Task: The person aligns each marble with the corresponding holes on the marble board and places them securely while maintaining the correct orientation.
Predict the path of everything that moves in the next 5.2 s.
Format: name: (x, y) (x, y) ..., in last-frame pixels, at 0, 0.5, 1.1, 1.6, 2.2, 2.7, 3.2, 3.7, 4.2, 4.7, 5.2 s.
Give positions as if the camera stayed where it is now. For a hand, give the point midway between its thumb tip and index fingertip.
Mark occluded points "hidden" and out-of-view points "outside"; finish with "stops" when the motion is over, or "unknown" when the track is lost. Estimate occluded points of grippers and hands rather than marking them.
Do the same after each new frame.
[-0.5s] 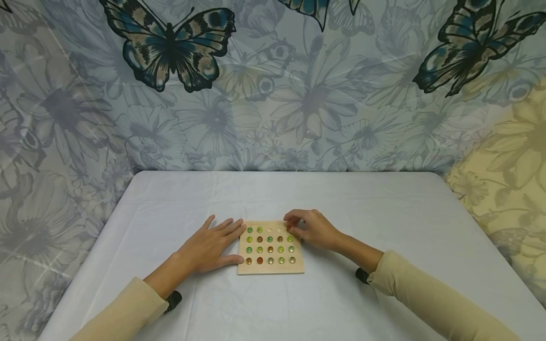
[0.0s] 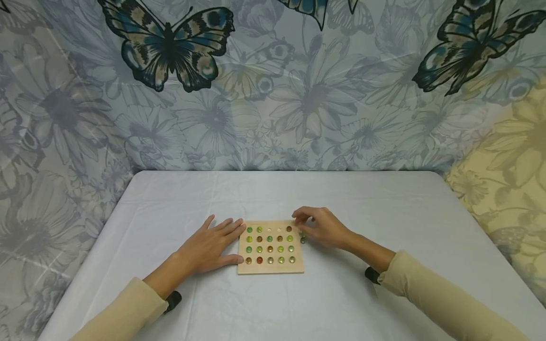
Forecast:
yellow-green glass marble: (304, 235) (304, 235) (304, 234) (303, 233) (298, 226) (288, 226) (280, 228) stops
right hand: (303, 224) (310, 230) (309, 232) (308, 231) (304, 224) (292, 224) (284, 227) (286, 225) (300, 230) (309, 238) (307, 238)

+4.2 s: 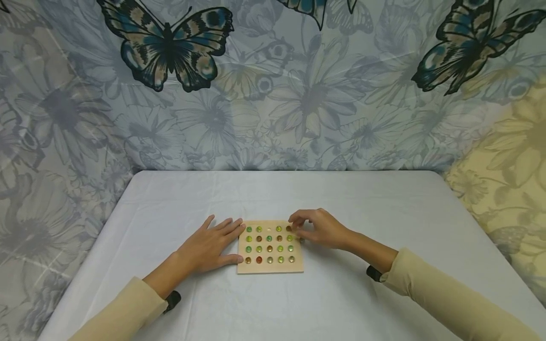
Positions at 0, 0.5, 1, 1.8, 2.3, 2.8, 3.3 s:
dark olive glass marble: (302, 240) (302, 240) (302, 239) (301, 236) (293, 226) (277, 226) (270, 227)
right hand: (300, 230) (308, 238) (307, 238) (307, 232) (298, 225) (282, 226) (274, 225)

